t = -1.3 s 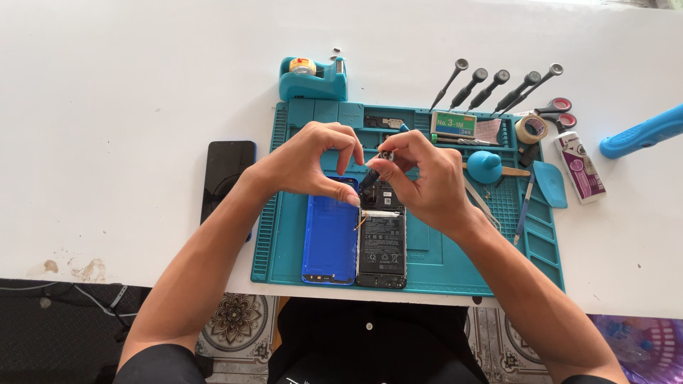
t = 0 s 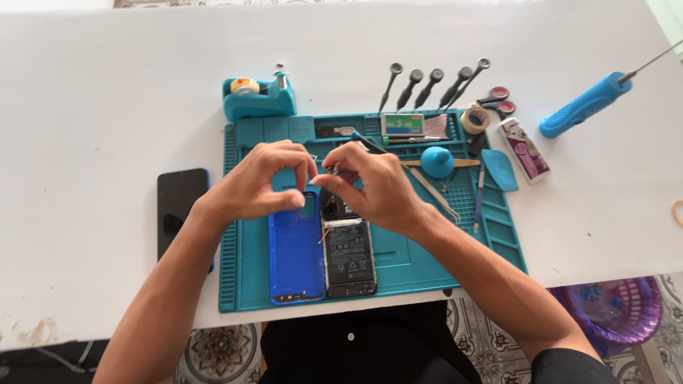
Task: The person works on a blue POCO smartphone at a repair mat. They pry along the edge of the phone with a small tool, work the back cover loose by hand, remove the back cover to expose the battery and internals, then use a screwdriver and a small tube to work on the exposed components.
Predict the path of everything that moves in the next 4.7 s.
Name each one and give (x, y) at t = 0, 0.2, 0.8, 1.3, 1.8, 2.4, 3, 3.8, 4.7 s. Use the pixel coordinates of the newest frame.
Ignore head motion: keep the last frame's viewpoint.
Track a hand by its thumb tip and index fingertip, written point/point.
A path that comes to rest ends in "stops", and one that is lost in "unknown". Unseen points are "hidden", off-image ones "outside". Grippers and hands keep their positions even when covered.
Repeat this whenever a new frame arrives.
black precision screwdriver: (332, 189) (330, 186) (334, 181) (334, 180) (345, 156) (349, 178) (347, 196) (346, 189) (354, 164)
left hand: (306, 205)/(291, 190) (304, 169)/(300, 181) (314, 169)/(302, 179) (306, 189)/(313, 183) (325, 182)/(322, 178) (334, 182)/(331, 176) (348, 212)/(331, 194) (320, 180)/(338, 185) (342, 192)/(338, 182)
right hand: (318, 184)/(330, 169) (323, 176)/(335, 160) (329, 171)/(343, 157) (331, 170)/(343, 156) (349, 134)/(360, 127) (343, 166)/(354, 154) (329, 198)/(349, 183) (333, 189)/(348, 171) (357, 142)/(373, 138)

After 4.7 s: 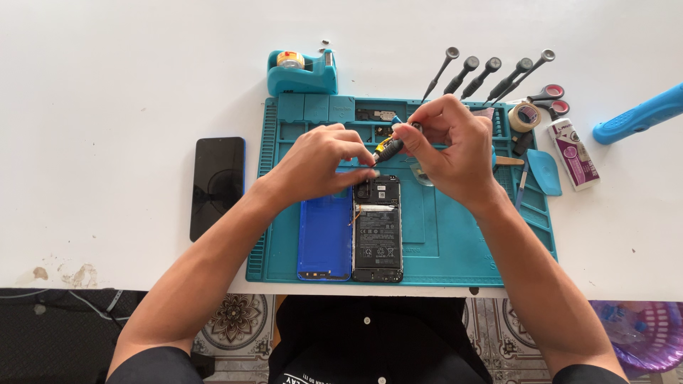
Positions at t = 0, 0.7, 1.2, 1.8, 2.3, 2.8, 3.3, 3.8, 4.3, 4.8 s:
black precision screwdriver: (392, 149) (405, 175) (406, 173) (413, 190) (413, 189) (417, 187) (418, 187) (414, 187) (410, 185) (418, 182)
left hand: (374, 177)/(370, 167) (386, 190)/(382, 169) (403, 203)/(398, 186) (387, 181)/(378, 176) (387, 182)/(378, 176) (390, 180)/(381, 176) (390, 181)/(382, 176) (389, 179)/(380, 175) (387, 179)/(379, 176) (390, 197)/(387, 185)
right hand: (398, 127)/(414, 125) (399, 156)/(413, 150) (396, 191)/(400, 155) (414, 186)/(425, 167) (404, 182)/(424, 170) (395, 199)/(426, 167) (401, 187)/(423, 157) (402, 192)/(416, 169) (400, 193)/(412, 165) (414, 189)/(432, 161)

